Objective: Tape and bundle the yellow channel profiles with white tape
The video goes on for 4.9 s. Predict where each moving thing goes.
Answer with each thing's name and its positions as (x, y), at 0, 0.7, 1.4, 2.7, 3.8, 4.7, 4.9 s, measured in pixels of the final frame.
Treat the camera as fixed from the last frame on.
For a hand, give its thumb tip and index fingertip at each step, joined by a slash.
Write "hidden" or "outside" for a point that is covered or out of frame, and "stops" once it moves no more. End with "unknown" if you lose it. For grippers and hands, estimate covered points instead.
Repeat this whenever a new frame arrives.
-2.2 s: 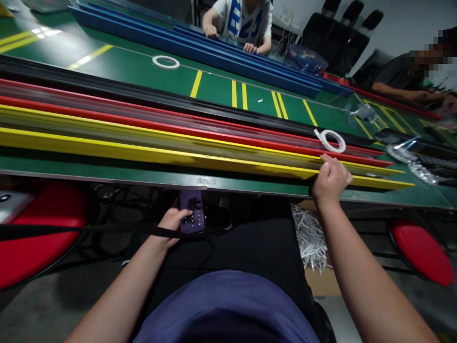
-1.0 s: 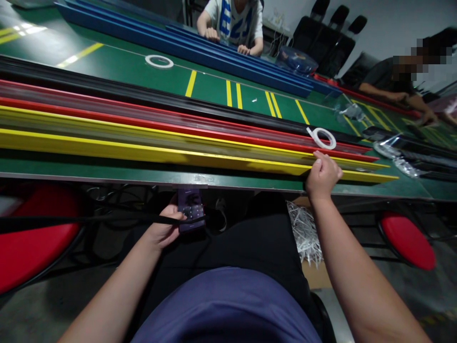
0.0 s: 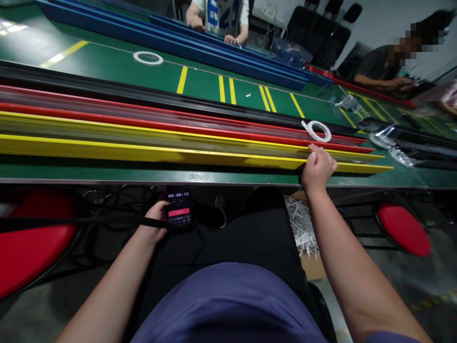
left hand: (174, 205)/(178, 198) (175, 202)/(180, 197) (175, 204)/(181, 197) (175, 204)/(181, 195) (174, 206)/(184, 200) (163, 211)/(174, 205) (167, 214)/(170, 205)

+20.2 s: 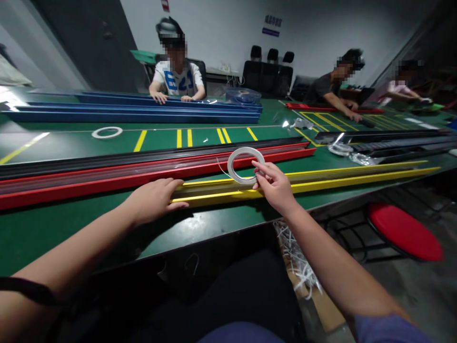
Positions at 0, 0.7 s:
white tape roll: (246, 166) (182, 161)
yellow channel profile: (314, 182) (245, 176)
left hand: (187, 205)/(182, 186) (149, 176)/(154, 174)
right hand: (257, 175)/(251, 163) (191, 156)/(184, 151)

